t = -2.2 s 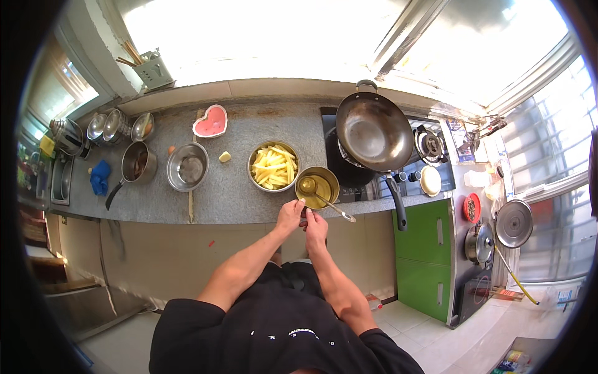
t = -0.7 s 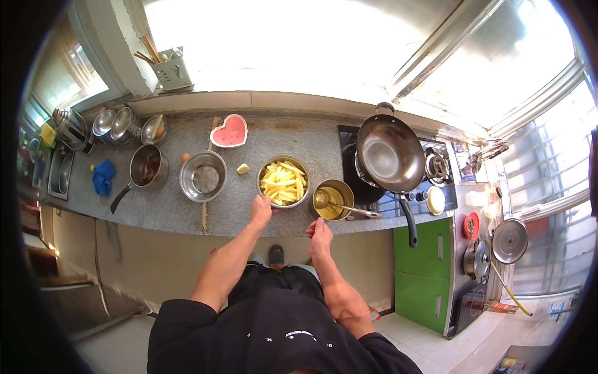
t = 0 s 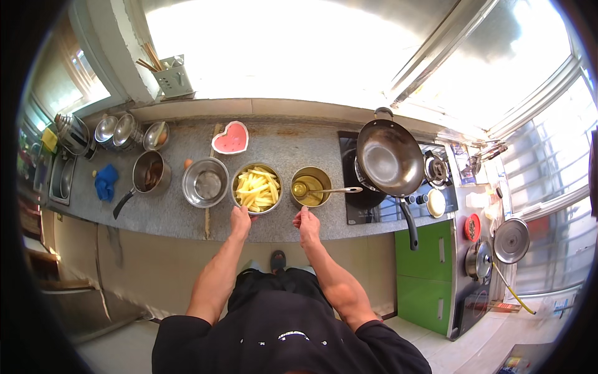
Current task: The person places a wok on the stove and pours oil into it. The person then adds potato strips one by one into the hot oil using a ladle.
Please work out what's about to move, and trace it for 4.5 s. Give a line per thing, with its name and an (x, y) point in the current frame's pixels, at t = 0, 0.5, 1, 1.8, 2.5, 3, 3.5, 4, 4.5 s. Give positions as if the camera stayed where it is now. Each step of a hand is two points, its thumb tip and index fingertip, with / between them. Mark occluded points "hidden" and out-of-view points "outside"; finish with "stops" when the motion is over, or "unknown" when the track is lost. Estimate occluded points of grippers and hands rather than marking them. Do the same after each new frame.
steel pot with glass lid: (478, 261) (478, 261) (478, 261) (478, 261) (478, 261) (478, 261) (476, 259) (491, 264) (493, 300)
left hand: (243, 205)/(249, 207) (255, 214)/(260, 224) (322, 223)/(325, 228) (426, 260)/(424, 267) (454, 241)/(452, 247) (467, 246)/(463, 243) (466, 241)/(463, 240) (484, 244)/(482, 245) (493, 278)/(491, 278)
right hand: (304, 206)/(296, 216) (313, 221)/(305, 226) (363, 245)/(354, 247) (432, 278)/(427, 277) (456, 259)/(452, 258) (479, 276)/(477, 275) (479, 275)/(476, 275) (489, 284)/(488, 283) (485, 324)/(486, 323)

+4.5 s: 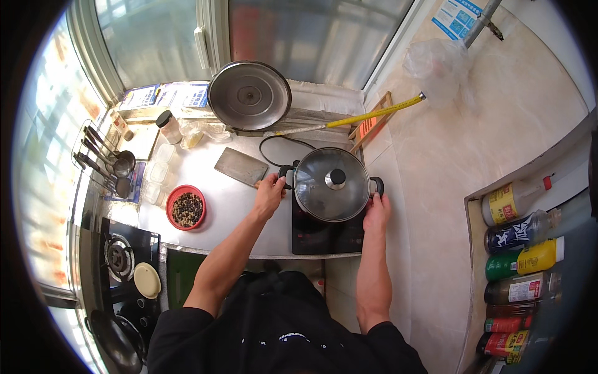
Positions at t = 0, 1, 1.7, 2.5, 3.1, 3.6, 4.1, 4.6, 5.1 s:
red bowl of beans: (186, 208) (186, 208) (186, 208) (194, 202) (208, 172) stops
cleaver with wooden handle: (247, 169) (247, 169) (247, 169) (245, 174) (255, 182) (255, 186) stops
left hand: (284, 178)/(286, 179) (299, 182)/(299, 182) (184, 221)/(184, 220) (188, 220)/(188, 218) (203, 191)/(202, 189) (205, 185)/(204, 186) (180, 213)/(179, 213) unknown
right hand: (377, 193)/(375, 190) (379, 201)/(377, 199) (286, 205)/(287, 204) (267, 199)/(273, 192) (253, 212)/(262, 211) (248, 214)/(260, 214) (244, 208)/(257, 210) (194, 245)/(203, 243) (171, 297)/(179, 295)

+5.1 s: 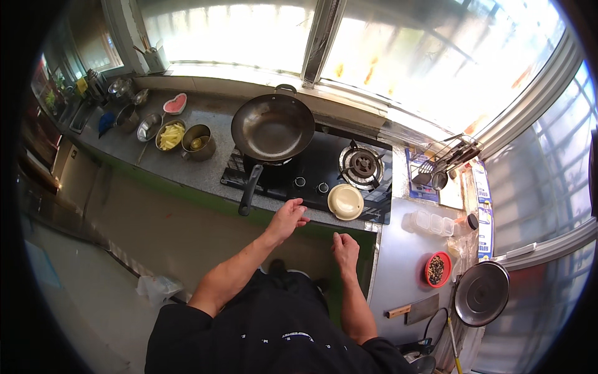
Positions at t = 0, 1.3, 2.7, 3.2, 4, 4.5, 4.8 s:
left hand: (302, 208)/(302, 201) (243, 201)/(246, 193) (204, 165)/(211, 161) (211, 160)/(219, 157) (195, 155)/(204, 153) (182, 158)/(191, 157) (178, 162)/(186, 160)
right hand: (337, 234)/(336, 241) (280, 199)/(282, 205) (261, 163)/(261, 171) (270, 164)/(269, 172) (261, 187)/(258, 194) (240, 197)/(238, 203) (236, 201)/(234, 207)

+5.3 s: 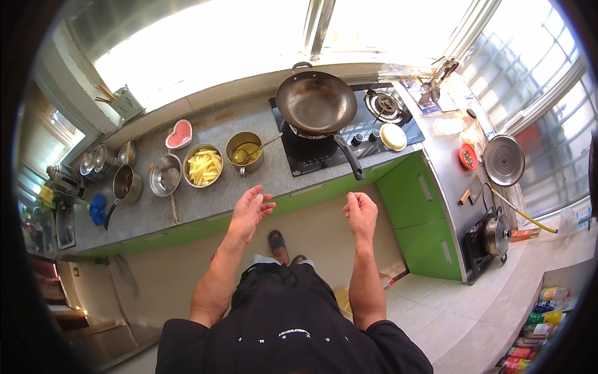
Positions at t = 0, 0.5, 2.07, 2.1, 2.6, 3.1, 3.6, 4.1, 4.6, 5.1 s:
left hand: (260, 196)/(262, 188) (252, 211)/(256, 202) (183, 219)/(191, 211) (185, 219)/(193, 211) (217, 224)/(225, 216) (234, 208)/(240, 199) (244, 202)/(247, 189) (243, 201)/(241, 188) (243, 199)/(241, 184) (243, 197)/(241, 183)
right hand: (351, 193)/(348, 199) (347, 210)/(344, 215) (257, 230)/(257, 232) (258, 231)/(259, 234) (288, 249)/(287, 250) (297, 229)/(298, 229) (293, 211)/(298, 207) (277, 190)/(284, 183) (277, 184)/(284, 177) (278, 183)/(286, 175)

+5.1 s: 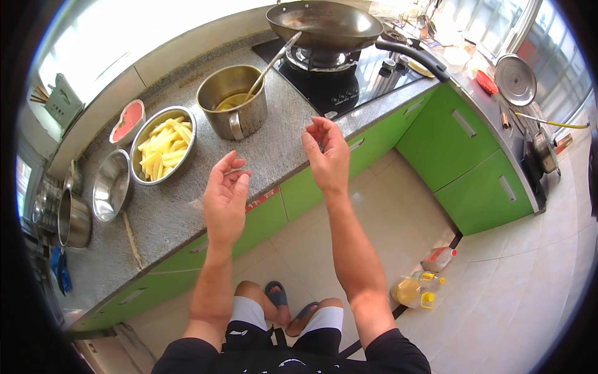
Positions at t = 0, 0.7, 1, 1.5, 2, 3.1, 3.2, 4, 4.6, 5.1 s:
steel oil mug with handle: (233, 101) (233, 101) (233, 101) (233, 101) (233, 101) (228, 106) (229, 105) (253, 29) outside outside
small steel ladle: (267, 70) (267, 70) (267, 70) (267, 70) (267, 70) (246, 75) (247, 73) outside outside outside
left hand: (245, 179)/(235, 154) (219, 174)/(217, 154) (206, 162)/(209, 141) (219, 149)/(221, 148) (234, 144)/(234, 153) (230, 143)/(237, 165) (228, 142)/(234, 164) (226, 77)/(220, 104) outside/(257, 20) outside/(279, 18)
right hand: (305, 136)/(314, 121) (310, 137)/(319, 123) (325, 114)/(333, 101) (315, 105)/(311, 106) (295, 96)/(304, 97) (275, 79)/(272, 86) (273, 80)/(272, 88) (308, 15)/(309, 23) outside outside

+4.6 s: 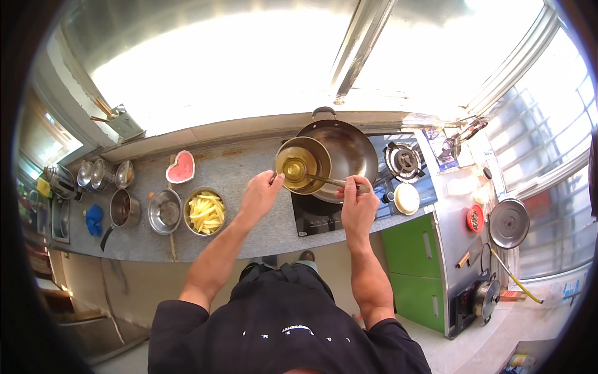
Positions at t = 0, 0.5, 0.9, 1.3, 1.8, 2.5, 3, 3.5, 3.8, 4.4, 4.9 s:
steel oil mug with handle: (303, 165) (320, 162) (327, 157) (330, 154) (328, 152) (325, 153) (314, 147) (309, 144) (308, 144) (313, 147) (318, 152)
small steel ladle: (323, 179) (342, 175) (358, 160) (367, 150) (363, 150) (355, 154) (380, 147) (361, 164) (357, 160) (362, 161) (358, 156)
left hand: (282, 176)/(271, 187) (302, 168)/(290, 178) (310, 164)/(300, 174) (315, 161)/(304, 171) (312, 159)/(303, 169) (310, 161)/(301, 171) (300, 155)/(290, 165) (293, 153)/(285, 163) (292, 153)/(284, 163) (297, 154)/(288, 165) (301, 158)/(292, 168)
right hand: (350, 179)/(348, 181) (374, 174)/(367, 176) (392, 162)/(385, 164) (402, 153)/(394, 156) (399, 151)/(391, 153) (392, 155)/(385, 157) (416, 153)/(409, 154) (376, 168)/(375, 168) (363, 179)/(364, 174) (372, 182)/(374, 178) (387, 175)/(382, 173)

